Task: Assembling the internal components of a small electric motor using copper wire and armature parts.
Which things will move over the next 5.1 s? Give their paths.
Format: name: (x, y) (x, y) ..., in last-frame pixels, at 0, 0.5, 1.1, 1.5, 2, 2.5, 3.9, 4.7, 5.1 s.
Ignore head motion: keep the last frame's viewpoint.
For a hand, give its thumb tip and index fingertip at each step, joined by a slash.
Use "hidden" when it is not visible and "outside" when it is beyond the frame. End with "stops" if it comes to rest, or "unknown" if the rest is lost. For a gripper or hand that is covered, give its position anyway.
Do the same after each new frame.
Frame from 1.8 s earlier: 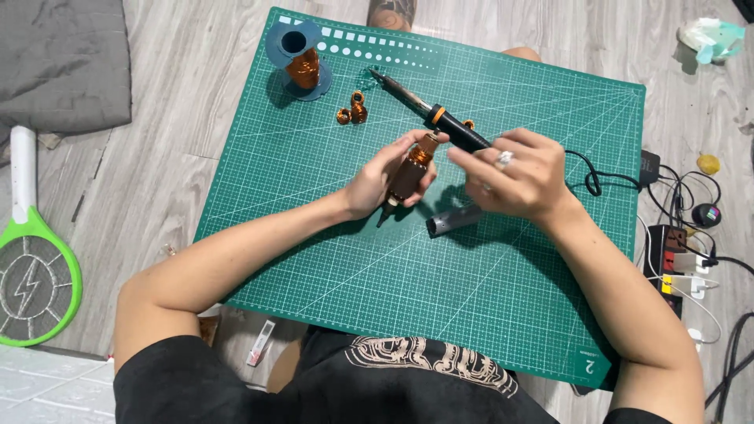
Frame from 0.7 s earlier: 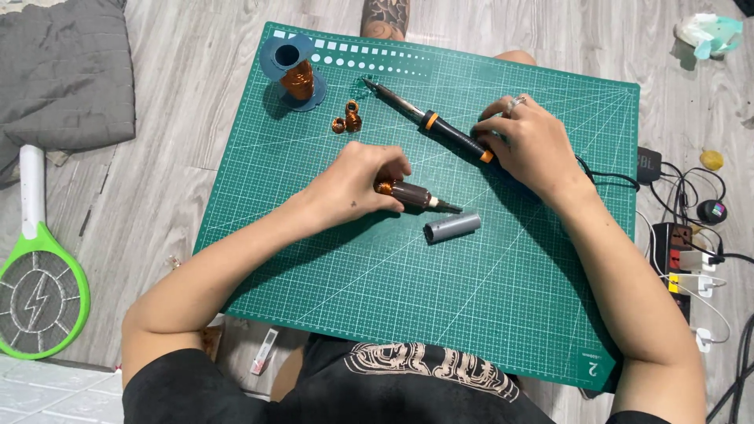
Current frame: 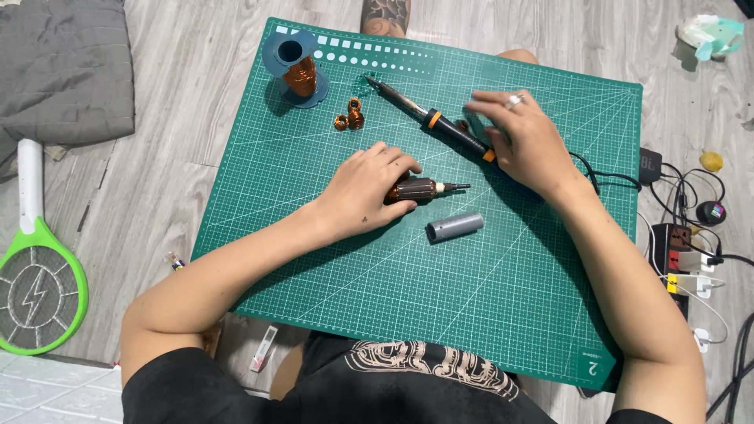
small copper wire coil: (463, 124) (470, 116) (437, 183) (436, 193) (436, 186) (442, 178) (450, 187) hidden hidden
left hand: (413, 209)/(413, 174) (414, 210)/(416, 174) (427, 196)/(436, 153) (431, 202)/(438, 184) (429, 199)/(440, 176) (426, 187)/(438, 161) (412, 180)/(412, 171) (406, 167)/(411, 158) (386, 137)/(390, 132)
right hand: (490, 130)/(468, 106) (483, 138)/(466, 123) (448, 185)/(448, 156) (452, 193)/(456, 171) (451, 194)/(454, 173) (455, 175)/(457, 161) (453, 186)/(451, 181) (437, 184)/(427, 181) (445, 172)/(429, 167)

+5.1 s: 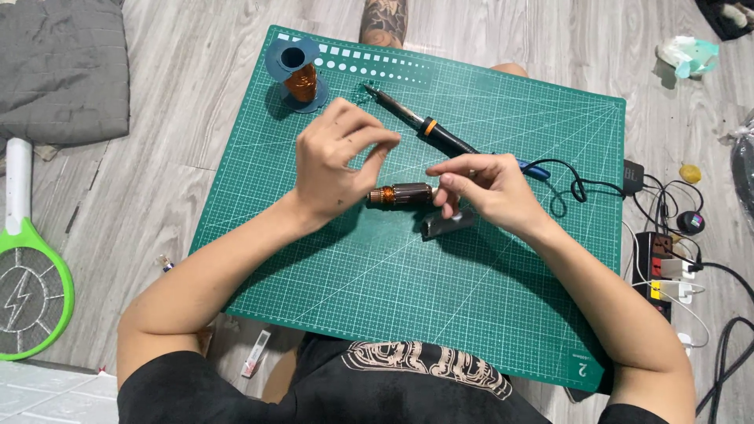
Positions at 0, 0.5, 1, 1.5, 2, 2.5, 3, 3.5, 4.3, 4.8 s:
small copper wire coil: hidden (450, 177) (453, 167) (449, 167) (440, 181) (433, 186) (435, 191) (437, 195) (429, 193) (424, 191)
left hand: (388, 143)/(393, 138) (376, 124)/(377, 123) (383, 139)/(390, 92) (422, 187)/(438, 154) (423, 192)/(430, 156) (428, 195)/(431, 174) (424, 192)/(431, 166) (433, 202)/(436, 189) (415, 188)/(436, 176) (416, 194)/(427, 128)
right hand: (444, 178)/(428, 173) (448, 184)/(436, 176) (452, 178)/(441, 161) (444, 176)/(446, 162) (436, 181)/(442, 169) (430, 192)/(434, 177) (430, 196)/(430, 169) (421, 215)/(415, 199) (440, 187)/(439, 182) (437, 187)/(440, 177)

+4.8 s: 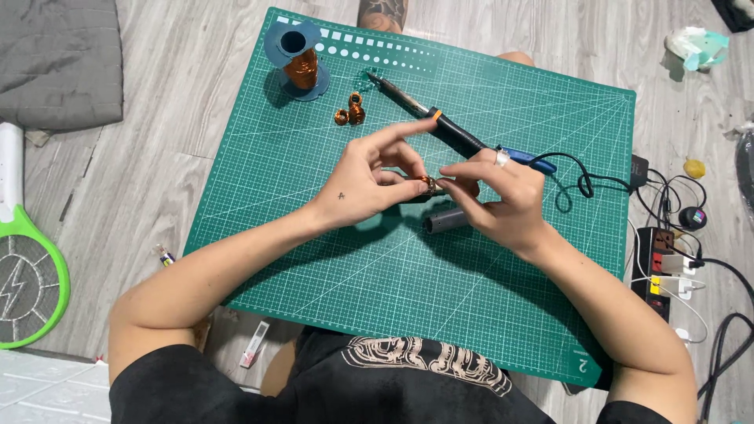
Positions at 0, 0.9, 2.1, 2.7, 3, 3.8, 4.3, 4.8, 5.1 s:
small copper wire coil: (430, 184) hidden hidden hidden (444, 193) hidden hidden (356, 142) (356, 142)
left hand: (422, 187)/(434, 118) (417, 220)/(436, 115) (434, 200)/(437, 139) (419, 217)/(444, 164) (435, 200)/(440, 156) (421, 240)/(452, 169) (420, 218)/(438, 183) (351, 123)/(360, 117) (320, 53)/(293, 9)
right hand: (443, 180)/(447, 170) (452, 220)/(412, 203) (443, 196)/(442, 173) (444, 222)/(413, 203) (442, 202)/(449, 185) (424, 245)/(429, 230) (408, 241)/(431, 218) (440, 208)/(439, 208) (433, 208)/(428, 195)

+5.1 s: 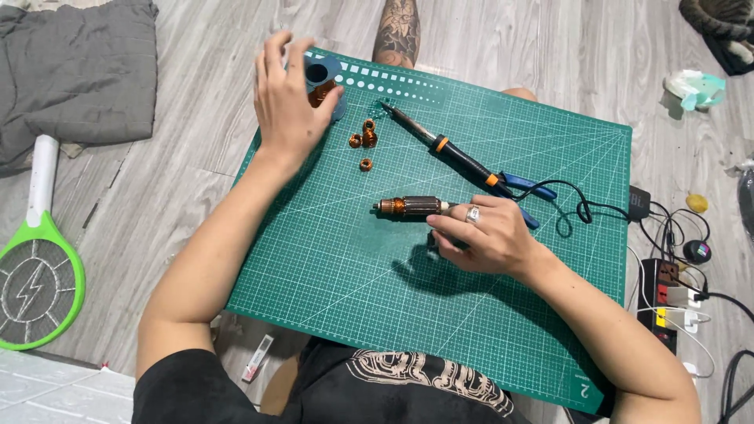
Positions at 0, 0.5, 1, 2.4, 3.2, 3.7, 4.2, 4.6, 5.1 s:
blue spool of copper wire: (319, 90) (351, 95) (433, 190) (480, 187) (437, 207) (451, 180) (526, 125) (566, 234) (543, 244)
left hand: (335, 87)/(313, 49) (339, 73)/(328, 43) (435, 202)/(432, 136) (412, 164)/(413, 166) (379, 130)/(383, 136) (372, 129)/(378, 132) (388, 138)/(392, 145) (424, 173)/(425, 178) (464, 163)/(470, 151)
right hand: (437, 230)/(432, 218) (434, 221)/(436, 196) (422, 233)/(454, 174) (523, 219)/(456, 185) (453, 233)/(447, 184) (460, 204)/(462, 164) (557, 147)/(520, 130) (529, 261)/(528, 226) (583, 307)/(550, 233)

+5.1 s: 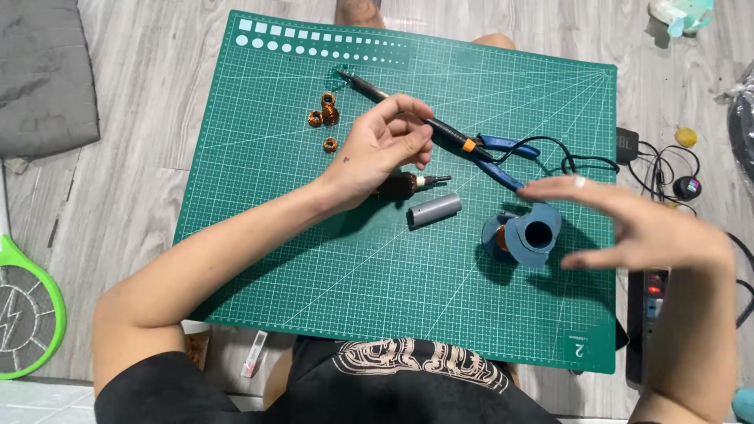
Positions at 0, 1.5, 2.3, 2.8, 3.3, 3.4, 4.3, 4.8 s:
motor armature with copper windings: (398, 185) (399, 179) (398, 185) (399, 196) (397, 202) (396, 202) (395, 202) (391, 207)
left hand: (425, 130)/(431, 116) (414, 178)/(423, 169) (416, 180)/(424, 174) (429, 189)/(432, 181) (428, 197)/(433, 185) (429, 198)/(433, 187) (430, 199)/(428, 188) (427, 208)/(425, 196)
right hand: (560, 268)/(523, 195) (458, 181)/(466, 186) (459, 177)/(475, 187) (449, 194)/(454, 204) (450, 196)/(448, 216) (450, 197)/(448, 217) (448, 200)/(449, 223) (448, 205)/(447, 195)

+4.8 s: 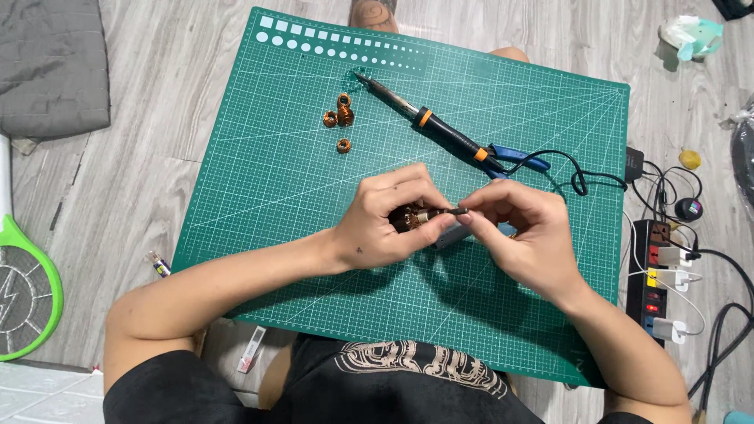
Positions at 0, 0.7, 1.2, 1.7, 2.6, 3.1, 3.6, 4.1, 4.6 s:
motor armature with copper windings: (409, 218) (408, 215) (411, 211) (408, 212) (391, 222) (391, 217) (384, 205) (374, 181) (337, 167)
blue spool of copper wire: (521, 232) (521, 232) (521, 232) (521, 232) (521, 232) (521, 232) (521, 232) (537, 254) (649, 209)
left hand: (447, 222)/(446, 209) (445, 224)/(438, 205) (447, 217)/(445, 196) (444, 215)/(439, 201) (439, 238)/(427, 223) (436, 228)/(441, 191) (430, 209)/(423, 194) (420, 189)/(419, 175) (377, 170)/(378, 155)
right hand: (466, 218)/(465, 208) (459, 217)/(460, 209) (462, 208)/(470, 197) (459, 214)/(464, 187) (463, 217)/(455, 211) (467, 213)/(471, 203) (462, 218)/(462, 197) (538, 286)/(543, 230) (644, 233)/(699, 185)

